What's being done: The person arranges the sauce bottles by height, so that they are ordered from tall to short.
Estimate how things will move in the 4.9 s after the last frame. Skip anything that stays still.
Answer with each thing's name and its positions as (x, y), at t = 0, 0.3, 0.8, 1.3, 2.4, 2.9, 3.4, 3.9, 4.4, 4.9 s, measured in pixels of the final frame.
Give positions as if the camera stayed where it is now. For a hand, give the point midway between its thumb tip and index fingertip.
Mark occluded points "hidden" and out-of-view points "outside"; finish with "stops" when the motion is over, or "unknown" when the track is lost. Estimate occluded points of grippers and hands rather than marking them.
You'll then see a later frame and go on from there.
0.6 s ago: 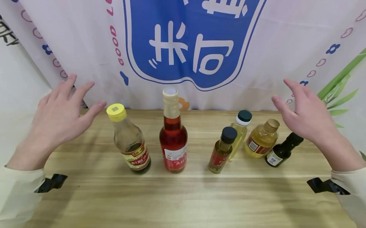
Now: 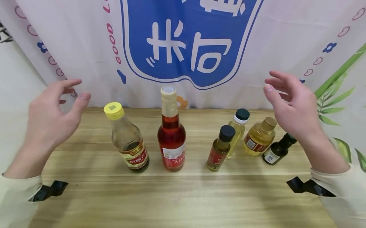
left hand: (79, 87) (84, 92) (100, 114) (117, 127) (124, 134) stops
right hand: (262, 79) (241, 78) (192, 99) (165, 120) (164, 135) (164, 136) (164, 137) (164, 137) (162, 137) (160, 132)

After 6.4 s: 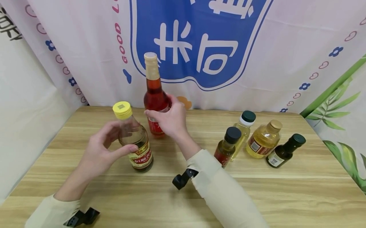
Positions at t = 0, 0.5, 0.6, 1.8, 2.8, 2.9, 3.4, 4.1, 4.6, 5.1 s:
tall red vinegar bottle: (156, 101) (153, 95) (154, 95) (153, 91) stops
right hand: (149, 101) (149, 95) (149, 95) (147, 91) (146, 92) (146, 93) (146, 93) (147, 93) stops

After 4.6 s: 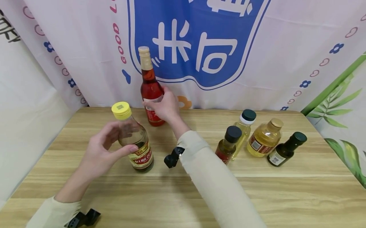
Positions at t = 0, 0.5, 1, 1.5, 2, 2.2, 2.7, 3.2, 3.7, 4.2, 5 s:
right hand: (146, 94) (148, 92) (156, 85) (186, 85) (227, 94) (239, 103) (241, 120) (237, 129) stops

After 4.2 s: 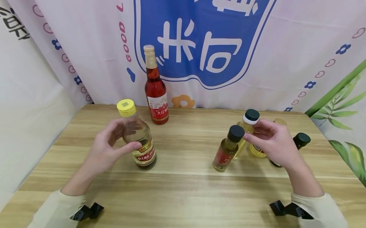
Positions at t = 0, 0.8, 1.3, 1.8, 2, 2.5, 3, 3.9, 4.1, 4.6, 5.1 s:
yellow-capped dark sauce bottle: (137, 136) (137, 138) (142, 133) (158, 113) (166, 109) (175, 100) (178, 98) stops
left hand: (133, 132) (133, 136) (139, 129) (154, 108) (163, 102) (172, 93) (176, 89) (177, 89) (177, 89) (175, 90) (174, 91)

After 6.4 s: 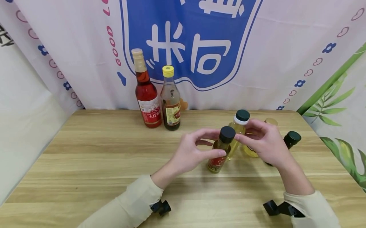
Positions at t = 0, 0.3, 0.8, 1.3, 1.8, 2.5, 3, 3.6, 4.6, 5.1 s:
slim pale oil bottle with green and white cap: (236, 132) (236, 132) (236, 133) (236, 133) (236, 133) (232, 123) (215, 108) (202, 106) (193, 105) (191, 105)
left hand: (218, 142) (220, 144) (220, 148) stops
right hand: (231, 132) (231, 132) (231, 132) (230, 132) (229, 132) (227, 121) (209, 103) (195, 101) (188, 100) (187, 100)

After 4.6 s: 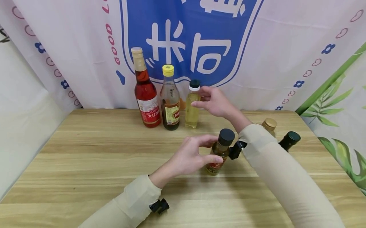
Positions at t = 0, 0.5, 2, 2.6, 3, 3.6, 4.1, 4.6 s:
right hand: (188, 100) (186, 100) (217, 94) (269, 109) (279, 126) (279, 142) (276, 144) (275, 144)

